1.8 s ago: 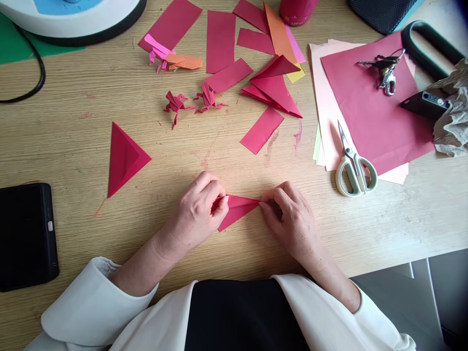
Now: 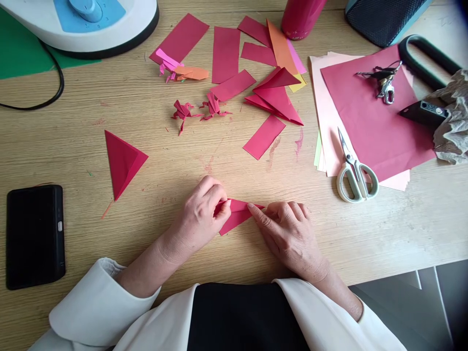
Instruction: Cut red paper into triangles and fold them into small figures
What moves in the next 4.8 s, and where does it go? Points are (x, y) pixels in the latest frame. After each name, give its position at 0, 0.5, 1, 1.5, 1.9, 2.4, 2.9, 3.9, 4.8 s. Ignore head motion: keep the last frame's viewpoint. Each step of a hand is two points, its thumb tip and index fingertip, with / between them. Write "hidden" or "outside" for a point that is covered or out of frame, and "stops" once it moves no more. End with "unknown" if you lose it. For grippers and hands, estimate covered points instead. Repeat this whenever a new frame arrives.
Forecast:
red folded paper triangle: (236, 213) (235, 213) (222, 206) (221, 206) (222, 206) (224, 206) (223, 207) (231, 214) (224, 215)
left hand: (223, 199)/(225, 208) (223, 201)/(229, 198) (243, 239)/(249, 214) unknown
right hand: (265, 223)/(250, 204) (264, 221)/(250, 203) (262, 220)/(249, 204) (263, 222)/(248, 203) (266, 225)/(253, 206) (264, 227)/(255, 207) (265, 225)/(257, 209) (255, 213)/(253, 211) (239, 215)/(240, 219)

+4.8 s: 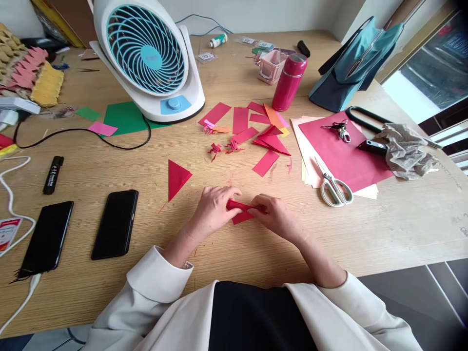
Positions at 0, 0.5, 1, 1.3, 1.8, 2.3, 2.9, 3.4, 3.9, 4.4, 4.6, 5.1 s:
red folded paper triangle: (241, 211) (238, 193) (237, 205) (236, 212) (240, 199) (237, 192) (245, 198) (246, 199) (245, 202) (252, 192) (253, 212) (240, 210)
left hand: (239, 208)/(240, 198) (242, 196)/(239, 197) (244, 199)/(237, 204) (234, 187)/(234, 195) (242, 196)/(237, 201) (241, 197)/(239, 195) (245, 201)/(236, 204) (249, 204)/(241, 202) (244, 205)/(240, 203) (241, 202)/(241, 191) (219, 187)/(241, 188) (238, 197)/(237, 192)
right hand: (251, 210)/(252, 213) (247, 203)/(252, 207) (243, 210)/(254, 219) (241, 215)/(255, 222) (247, 205)/(254, 214) (247, 206)/(251, 210) (249, 204)/(253, 208) (253, 211)/(254, 208) (249, 217)/(254, 212) (259, 202)/(257, 200) (259, 210)/(256, 204) (255, 208)/(249, 200)

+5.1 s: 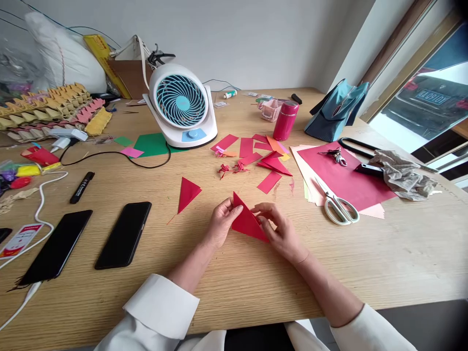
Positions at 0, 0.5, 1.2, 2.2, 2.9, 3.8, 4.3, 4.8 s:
red folded paper triangle: (246, 220) (260, 215) (258, 202) (256, 206) (255, 212) (255, 214) (255, 215) (252, 203)
left hand: (245, 206)/(243, 203) (253, 218)/(250, 215) (253, 205)/(249, 208) (253, 207)/(247, 209) (253, 206)/(249, 208) (256, 204)/(250, 206) (258, 204)/(253, 205) (249, 197)/(242, 198)
right hand: (260, 218)/(255, 211) (261, 211)/(260, 212) (256, 207)/(256, 204) (257, 205)/(262, 209) (258, 206)/(261, 207) (267, 212)/(258, 216) (268, 211)/(257, 217) (260, 202)/(256, 209)

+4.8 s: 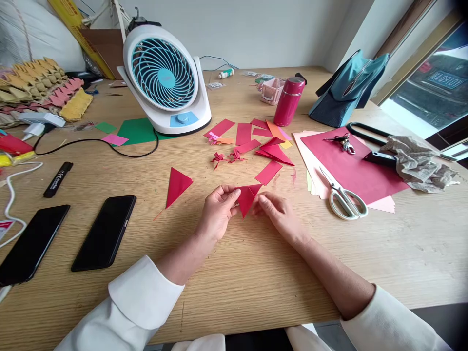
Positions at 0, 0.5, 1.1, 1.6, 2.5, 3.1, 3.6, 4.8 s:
red folded paper triangle: (248, 197) (249, 191) (242, 183) (242, 184) (251, 185) (249, 187) (252, 189) (252, 191)
left hand: (244, 191)/(237, 191) (247, 191)/(240, 191) (245, 191)/(239, 196) (245, 192)/(239, 197) (244, 189)/(240, 199) (250, 196)/(245, 198) (254, 199)/(248, 204) (250, 197)/(243, 200)
right hand: (257, 196)/(253, 203) (245, 211)/(254, 219) (248, 209)/(248, 213) (246, 213)/(247, 211) (250, 204)/(257, 211) (248, 207)/(256, 212) (249, 206)/(254, 211) (249, 207)/(258, 212)

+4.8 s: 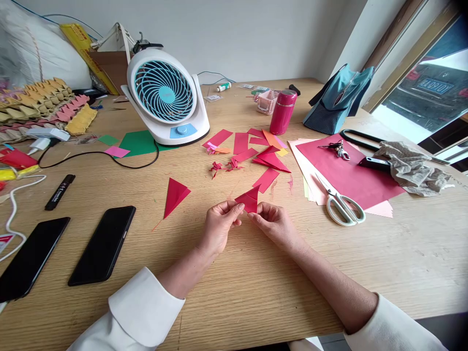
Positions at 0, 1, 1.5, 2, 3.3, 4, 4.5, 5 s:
red folded paper triangle: (249, 200) (256, 203) (254, 206) (253, 207) (249, 212) (247, 217) (250, 208) (261, 228)
left hand: (247, 206)/(241, 209) (251, 210)/(245, 217) (252, 214)/(247, 219) (253, 216)/(248, 220) (255, 213)/(248, 218) (251, 210)/(241, 215) (250, 208)/(246, 215) (255, 221)/(246, 231)

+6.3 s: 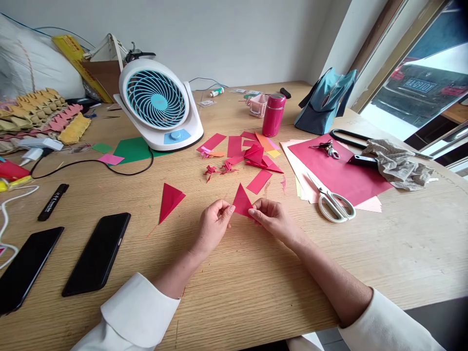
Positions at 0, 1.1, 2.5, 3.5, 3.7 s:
red folded paper triangle: (242, 202) (250, 187) (245, 192) stops
red folded paper triangle: (170, 201) (170, 196) (180, 194) (233, 231) (232, 231)
left hand: (235, 207)/(232, 216) (167, 193)/(155, 188) (174, 192)/(178, 191) (225, 230)/(227, 229) (224, 228)/(230, 228)
right hand: (247, 209)/(252, 216) (260, 201)/(264, 209) (260, 203)/(254, 197) (248, 222)/(242, 222) (251, 224)/(244, 223)

